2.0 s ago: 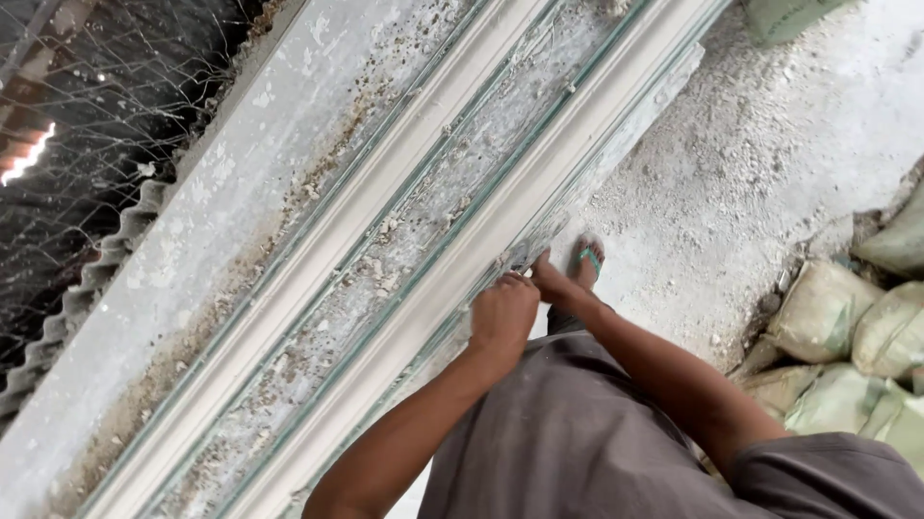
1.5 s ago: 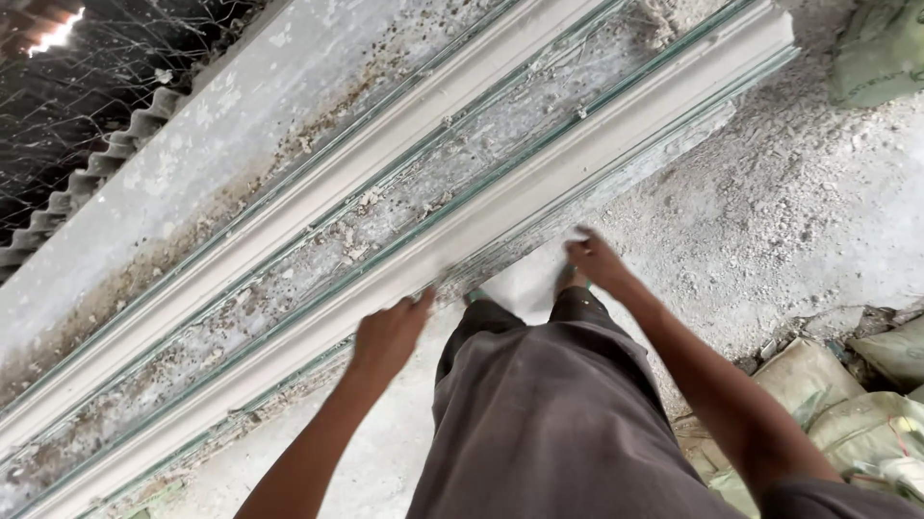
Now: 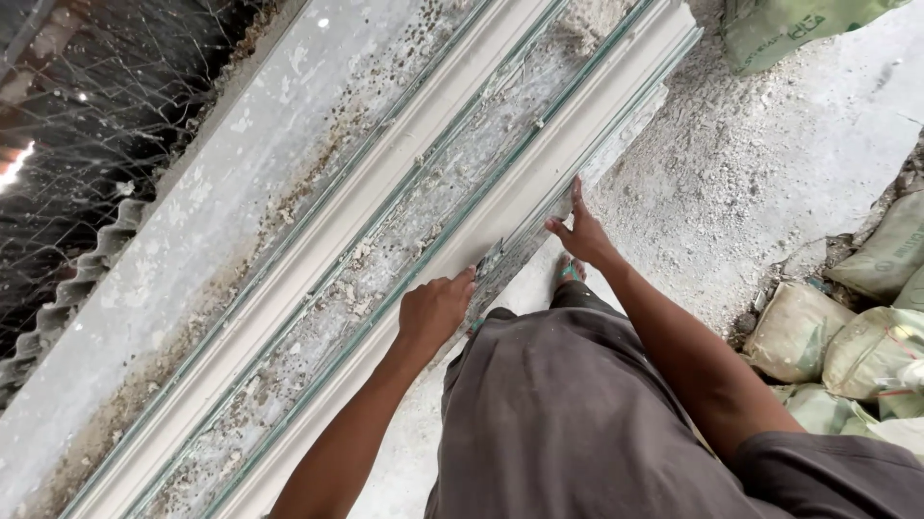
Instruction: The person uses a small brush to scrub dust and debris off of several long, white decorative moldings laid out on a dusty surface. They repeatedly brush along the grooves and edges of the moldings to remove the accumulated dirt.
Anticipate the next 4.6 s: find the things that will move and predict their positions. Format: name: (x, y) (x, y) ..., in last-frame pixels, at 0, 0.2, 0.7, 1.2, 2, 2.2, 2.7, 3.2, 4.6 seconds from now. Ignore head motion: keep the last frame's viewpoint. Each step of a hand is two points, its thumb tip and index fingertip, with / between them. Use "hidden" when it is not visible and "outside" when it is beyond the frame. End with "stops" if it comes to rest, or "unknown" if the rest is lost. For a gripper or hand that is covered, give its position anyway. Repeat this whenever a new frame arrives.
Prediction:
small metal scraper with purple handle: (482, 264) (499, 250) (468, 270) (469, 294) (462, 308) (473, 296) (495, 271) (499, 262) (557, 177)
left hand: (476, 285)/(475, 270) (485, 268)/(485, 269) (444, 294)/(447, 282) (449, 334)/(455, 302) (442, 339)/(450, 309) (454, 327)/(461, 295) (474, 301)/(481, 274) (488, 287)/(492, 259) (551, 196)/(537, 200)
right hand: (545, 222)/(583, 173) (542, 225)/(581, 176) (537, 224)/(572, 176) (536, 224)/(569, 175) (536, 222)/(570, 176) (535, 223)/(568, 176) (539, 223)/(572, 178) (537, 231)/(568, 181) (588, 198)/(619, 158)

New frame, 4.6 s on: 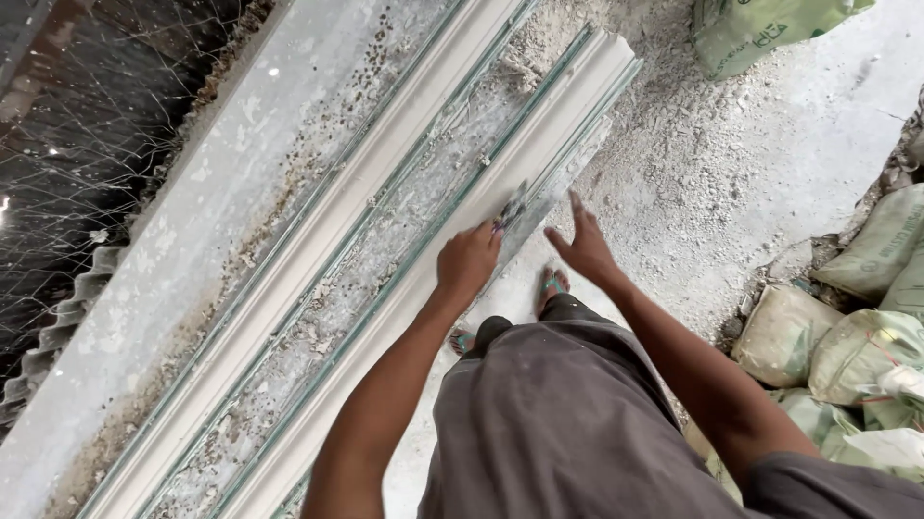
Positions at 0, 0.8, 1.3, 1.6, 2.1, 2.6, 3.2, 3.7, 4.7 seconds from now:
small metal scraper with purple handle: (502, 219) (515, 199) (640, 50) (543, 190) (629, 82) (533, 219) (694, 22) (675, 5) (558, 189)
left hand: (496, 239)/(485, 242) (517, 210)/(504, 208) (640, 59)/(623, 73) (530, 213)/(529, 193) (616, 117)/(616, 111) (511, 250)/(526, 216) (685, 38)/(679, 45) (674, 21)/(653, 36) (547, 220)/(552, 198)
right hand: (543, 232)/(574, 188) (587, 128)/(625, 80) (596, 132)/(634, 90) (601, 117)/(643, 82) (609, 115)/(634, 83) (607, 109)/(644, 66) (623, 114)/(645, 92) (624, 112)/(652, 77) (614, 115)/(640, 75)

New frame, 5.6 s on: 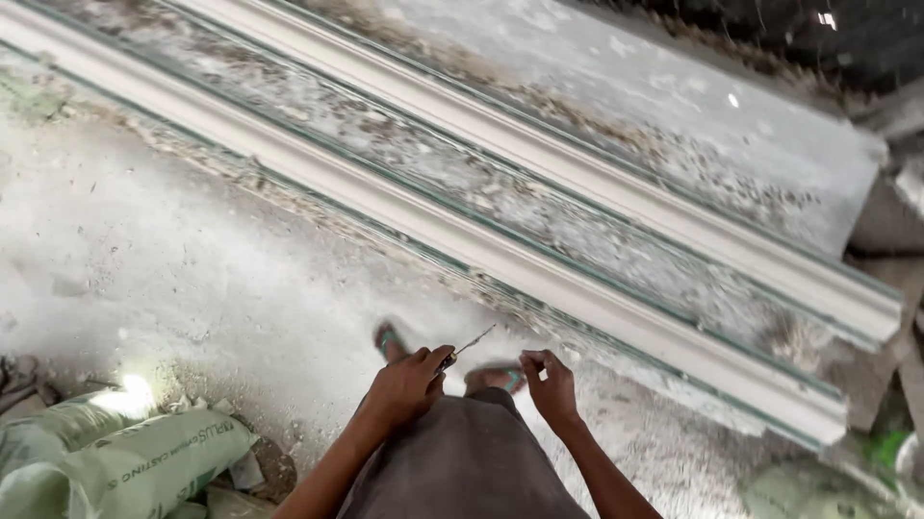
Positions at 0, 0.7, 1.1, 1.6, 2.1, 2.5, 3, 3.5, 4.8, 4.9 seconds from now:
small metal scraper with purple handle: (452, 356) (27, 304) outside outside outside outside outside outside outside outside
left hand: (438, 378)/(447, 347) (32, 338)/(33, 320) outside outside outside outside outside outside outside outside
right hand: (524, 357)/(527, 354) (146, 309)/(159, 318) outside/(0, 230) outside outside outside outside outside outside outside

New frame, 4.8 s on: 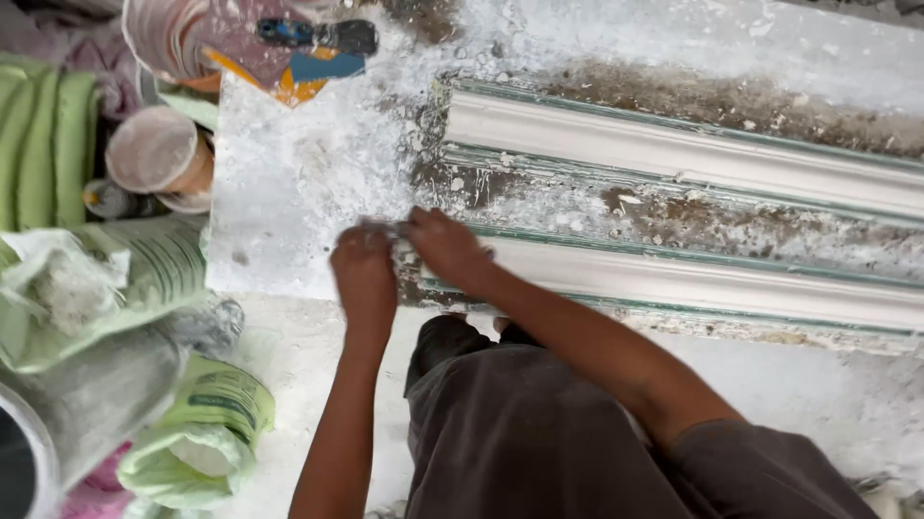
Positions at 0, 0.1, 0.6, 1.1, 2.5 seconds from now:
small metal scraper with purple handle: (400, 231) (385, 235) (593, 252) (653, 250) outside
left hand: (389, 256)/(391, 241) (387, 260)/(378, 235) (573, 270)/(577, 248) (620, 250)/(643, 238) outside
right hand: (429, 246)/(411, 234) (415, 256)/(401, 233) (636, 301)/(643, 280) (684, 289)/(730, 294) outside

